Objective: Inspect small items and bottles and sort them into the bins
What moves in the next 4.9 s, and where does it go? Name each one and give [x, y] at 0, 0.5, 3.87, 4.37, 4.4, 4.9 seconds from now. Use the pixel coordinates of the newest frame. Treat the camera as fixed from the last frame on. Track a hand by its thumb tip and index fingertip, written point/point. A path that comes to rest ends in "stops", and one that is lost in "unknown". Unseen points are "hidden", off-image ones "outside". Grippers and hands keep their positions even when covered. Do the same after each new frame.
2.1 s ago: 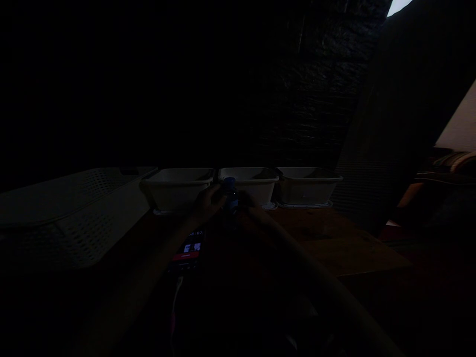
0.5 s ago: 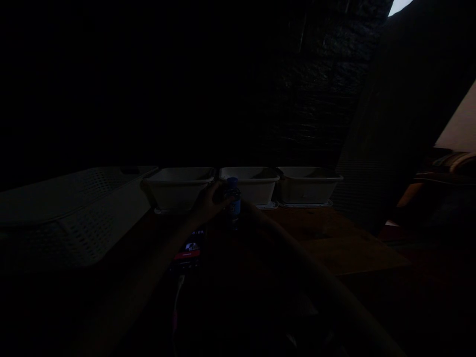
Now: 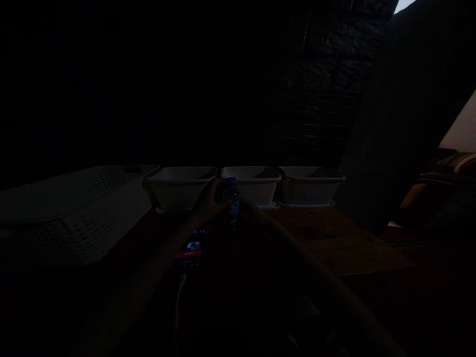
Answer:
small blue-capped bottle: [232, 201] [232, 201] [236, 199] [235, 200] [235, 200] [242, 200]
left hand: [235, 199]/[227, 185] [234, 199]/[228, 185] [239, 207]/[233, 173] [237, 217]/[234, 181] [237, 217]/[234, 181] [236, 206]/[242, 188]

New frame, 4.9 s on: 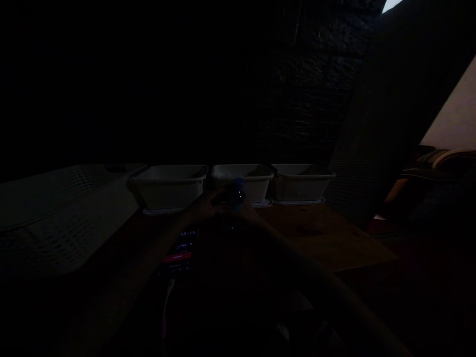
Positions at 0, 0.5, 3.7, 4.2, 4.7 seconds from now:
left hand: [228, 206]/[234, 187] [222, 202]/[233, 191] [163, 182]/[163, 183] stops
right hand: [221, 212]/[223, 197] [226, 201]/[228, 194] unknown

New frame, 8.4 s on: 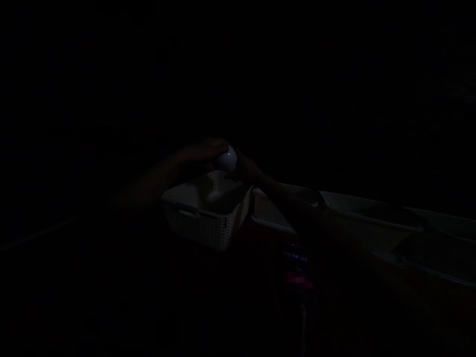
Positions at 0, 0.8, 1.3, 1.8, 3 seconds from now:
white bottle with teal label: [226, 160] [362, 226] [360, 230] [347, 224] [355, 228]
left hand: [229, 148]/[230, 148] [387, 209]/[357, 214] [374, 231]/[360, 217] [351, 230]/[339, 208] [356, 236]/[347, 208]
right hand: [227, 177]/[233, 148] [378, 261]/[369, 215] unknown

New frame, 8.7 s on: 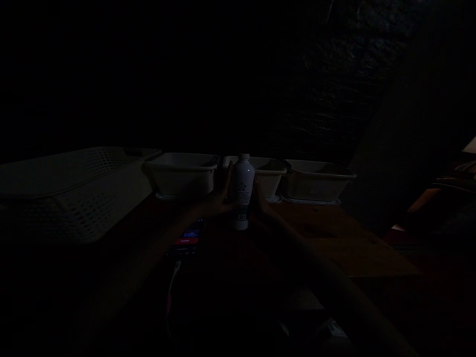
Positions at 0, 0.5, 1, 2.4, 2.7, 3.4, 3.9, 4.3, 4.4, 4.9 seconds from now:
right hand: [257, 179]/[235, 185] [251, 178]/[238, 180] [245, 181]/[236, 182] unknown

